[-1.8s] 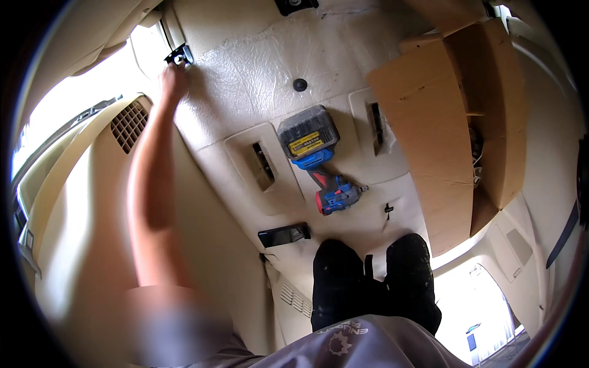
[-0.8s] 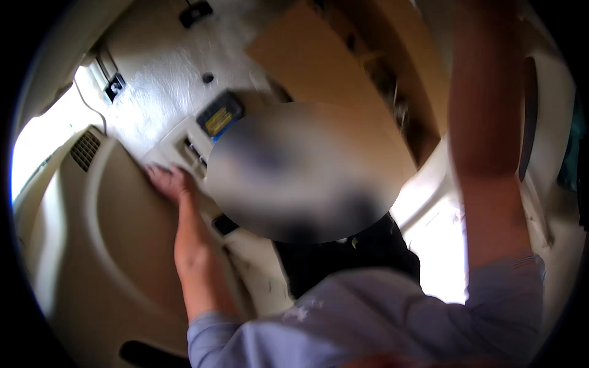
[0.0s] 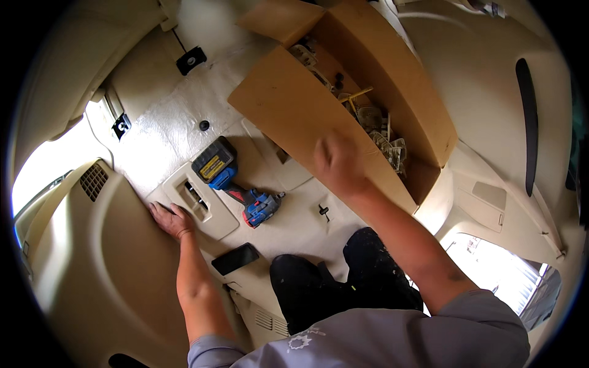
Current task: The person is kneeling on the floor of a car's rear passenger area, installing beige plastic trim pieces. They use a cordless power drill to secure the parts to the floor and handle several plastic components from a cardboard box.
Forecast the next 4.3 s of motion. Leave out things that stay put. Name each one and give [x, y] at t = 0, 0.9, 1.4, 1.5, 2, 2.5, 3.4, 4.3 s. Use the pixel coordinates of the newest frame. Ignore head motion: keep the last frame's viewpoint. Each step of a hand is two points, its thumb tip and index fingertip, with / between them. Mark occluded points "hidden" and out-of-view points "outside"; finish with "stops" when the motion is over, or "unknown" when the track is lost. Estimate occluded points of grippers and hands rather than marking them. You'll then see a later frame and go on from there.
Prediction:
left hand: [172, 204]/[155, 202] [176, 202]/[156, 200] [176, 203]/[156, 200] [175, 204]/[156, 201] [177, 207]/[157, 202] [178, 208]/[158, 203] [175, 205]/[158, 201] [267, 227]/[257, 225]
right hand: [324, 142]/[326, 134] [326, 40]/[336, 36] [317, 165]/[325, 157] [318, 164]/[328, 156] [316, 167]/[327, 156] [314, 166]/[323, 164] [312, 166]/[320, 162] [311, 160]/[316, 151]

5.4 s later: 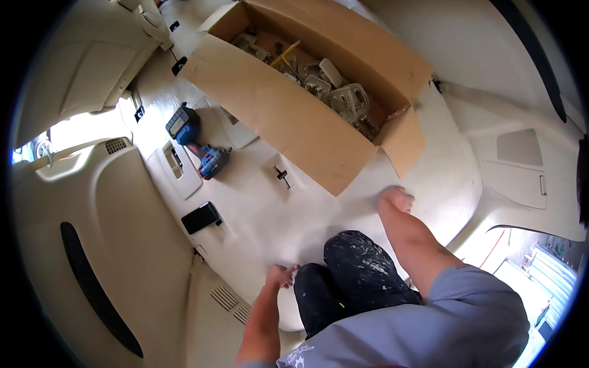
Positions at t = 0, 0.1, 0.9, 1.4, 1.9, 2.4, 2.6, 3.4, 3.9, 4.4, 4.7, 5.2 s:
right hand: [405, 193]/[406, 200] [403, 191]/[404, 199] [399, 181]/[402, 186] [399, 177]/[401, 182] [406, 188]/[407, 194] [406, 190]/[406, 197] [406, 191]/[407, 198] [406, 188]/[406, 194] [404, 189]/[404, 195] [403, 189]/[402, 195] [407, 187]/[407, 193] [407, 188]/[409, 192]

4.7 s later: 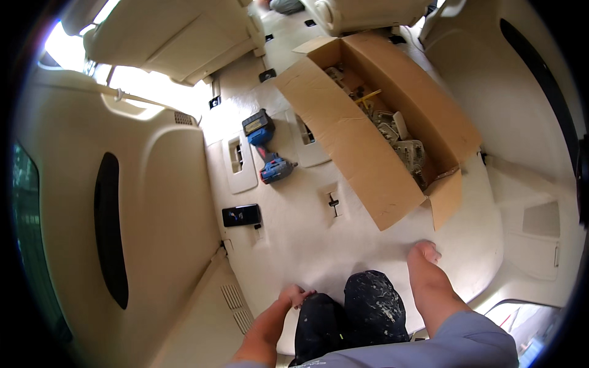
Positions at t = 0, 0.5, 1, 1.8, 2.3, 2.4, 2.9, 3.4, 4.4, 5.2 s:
left hand: [315, 292]/[304, 303] [317, 291]/[305, 302] [315, 292]/[302, 304] [314, 292]/[302, 303] [315, 293]/[304, 304] [315, 293]/[303, 304] [313, 293]/[301, 304] [312, 292]/[301, 303] [306, 217]/[294, 220] [311, 216]/[298, 217]
right hand: [434, 248]/[433, 254] [434, 249]/[435, 254] [435, 250]/[434, 255] [433, 246]/[432, 252] [432, 242]/[431, 247] [431, 242]/[431, 247] [435, 248]/[434, 254] [434, 252]/[433, 257] [430, 261]/[428, 267] [437, 259]/[433, 267]

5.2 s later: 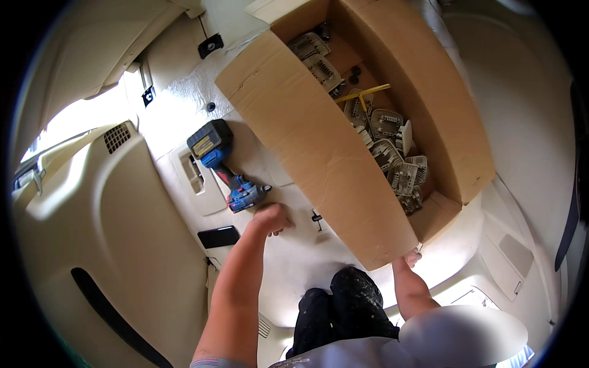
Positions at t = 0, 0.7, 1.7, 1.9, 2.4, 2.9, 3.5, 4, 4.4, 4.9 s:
left hand: [294, 228]/[280, 231] [295, 228]/[285, 230] [302, 227]/[295, 221] [303, 227]/[298, 220] [302, 226]/[299, 218] [305, 234]/[304, 229] [172, 149]/[165, 144] stops
right hand: [417, 250]/[413, 253] [305, 251]/[308, 239] [248, 119]/[253, 116] [252, 123]/[255, 119] [250, 122]/[252, 118] [255, 126]/[256, 121] stops

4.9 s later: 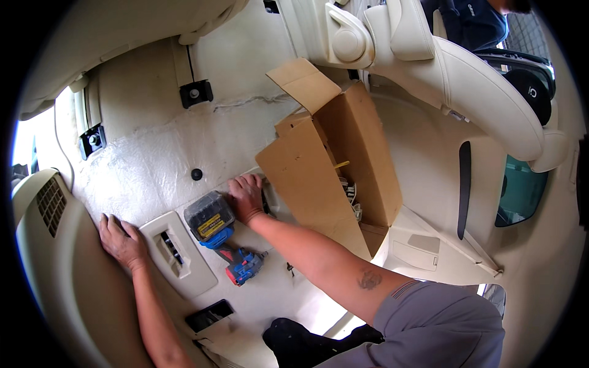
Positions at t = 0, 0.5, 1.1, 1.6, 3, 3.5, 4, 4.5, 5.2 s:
blue cordless impact driver: [221, 241] [221, 241] [221, 241] [221, 241] [221, 241] [221, 241] [221, 241] [221, 241] [207, 210]
left hand: [121, 222]/[108, 215] [122, 223]/[108, 215] [120, 223]/[107, 216] [120, 222]/[107, 214] [118, 224]/[105, 216] [116, 218]/[103, 213] [128, 213]/[116, 206] stops
right hand: [230, 193]/[230, 186] [229, 192]/[230, 185] [229, 193]/[230, 186] [228, 192]/[231, 186] [229, 193]/[225, 187] [277, 120]/[274, 109] [449, 64]/[446, 62] [220, 255]/[218, 248] [209, 201]/[203, 198]

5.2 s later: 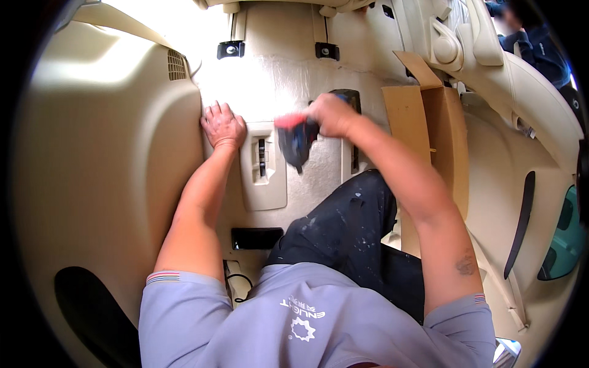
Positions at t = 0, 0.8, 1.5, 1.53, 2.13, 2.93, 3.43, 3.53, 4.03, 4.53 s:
blue cordless impact driver: [318, 126] [465, 231] [486, 76] [489, 79] [516, 245] [461, 210] [454, 207] [453, 206] [455, 196] [438, 144]
small metal socket: hidden hidden hidden hidden hidden hidden hidden hidden [381, 42] [357, 60]
left hand: [234, 117]/[223, 109] [235, 115]/[223, 105] [236, 116]/[224, 106] [237, 114]/[225, 104] [230, 114]/[219, 105] [336, 95]/[329, 98] [406, 105]/[394, 115] [400, 82]/[388, 91] [383, 34]/[380, 43] [347, 53]/[356, 53]
right hand: [317, 127]/[313, 123] [452, 245]/[452, 209] [463, 109]/[456, 56] [468, 106]/[458, 56] [532, 237]/[534, 204] [441, 221]/[440, 195] [441, 209]/[434, 187] [442, 209]/[435, 185] [443, 206]/[433, 173] [439, 150]/[412, 120]

